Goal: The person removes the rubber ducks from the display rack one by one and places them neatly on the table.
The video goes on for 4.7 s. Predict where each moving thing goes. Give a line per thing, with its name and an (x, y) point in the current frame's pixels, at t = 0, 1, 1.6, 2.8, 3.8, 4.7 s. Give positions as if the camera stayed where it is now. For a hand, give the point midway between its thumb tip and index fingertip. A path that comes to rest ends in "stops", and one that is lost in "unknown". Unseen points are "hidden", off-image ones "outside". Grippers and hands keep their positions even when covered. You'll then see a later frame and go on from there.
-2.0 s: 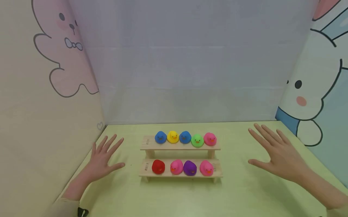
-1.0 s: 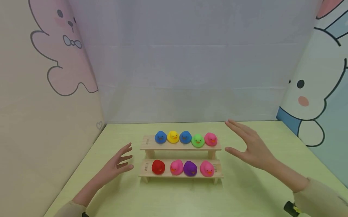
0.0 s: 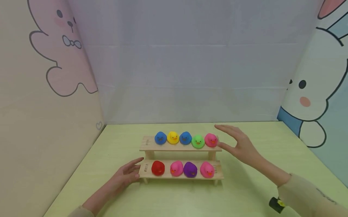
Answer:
pink rubber duck: (211, 140) (211, 140) (211, 139) (226, 132) (226, 142) (226, 142)
right hand: (217, 136) (211, 139) (212, 139) (227, 132) (226, 141) (227, 141)

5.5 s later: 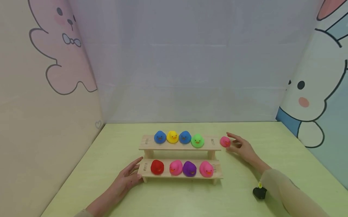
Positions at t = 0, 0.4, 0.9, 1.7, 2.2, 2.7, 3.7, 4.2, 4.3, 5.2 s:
green rubber duck: (197, 141) (197, 141) (197, 141) (197, 141) (197, 141) (197, 141) (198, 142) (197, 142) (198, 142) (217, 129)
right hand: (226, 140) (226, 142) (227, 141) (218, 129) (208, 130) (199, 135) (195, 141) (195, 141) (197, 141) (217, 129)

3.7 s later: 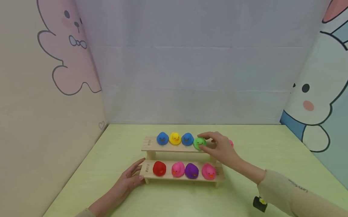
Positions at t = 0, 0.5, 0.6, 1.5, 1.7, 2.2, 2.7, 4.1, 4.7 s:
green rubber duck: (200, 143) (200, 144) (200, 144) (220, 131) (225, 131) (234, 131) (240, 132) (240, 143) (242, 145)
right hand: (198, 142) (198, 143) (199, 142) (220, 131) (224, 131) (234, 131) (240, 131) (241, 141) (242, 143)

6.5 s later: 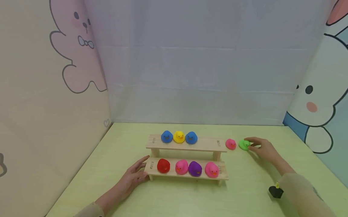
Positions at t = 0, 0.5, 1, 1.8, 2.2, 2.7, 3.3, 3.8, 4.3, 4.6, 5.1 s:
right hand: (245, 143) (245, 143) (246, 143) (246, 141) (245, 133) (235, 125) (212, 125) (196, 134) (190, 136) stops

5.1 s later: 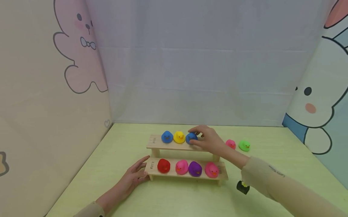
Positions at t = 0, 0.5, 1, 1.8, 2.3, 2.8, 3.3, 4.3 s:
blue rubber duck: (191, 139) (195, 134) (203, 130) (221, 127) (233, 125) (246, 127) (253, 130) (258, 140)
right hand: (188, 138) (193, 134) (201, 129) (221, 127) (233, 125) (246, 128) (254, 131) (259, 140)

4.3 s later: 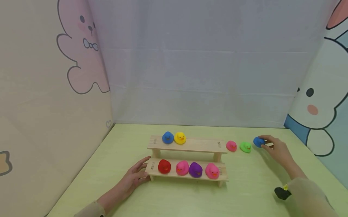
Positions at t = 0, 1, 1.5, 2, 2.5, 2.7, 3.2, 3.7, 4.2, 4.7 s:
right hand: (260, 141) (261, 145) (262, 146) (261, 145) (257, 134) (246, 126) (214, 119) (190, 127) (180, 134) (178, 138)

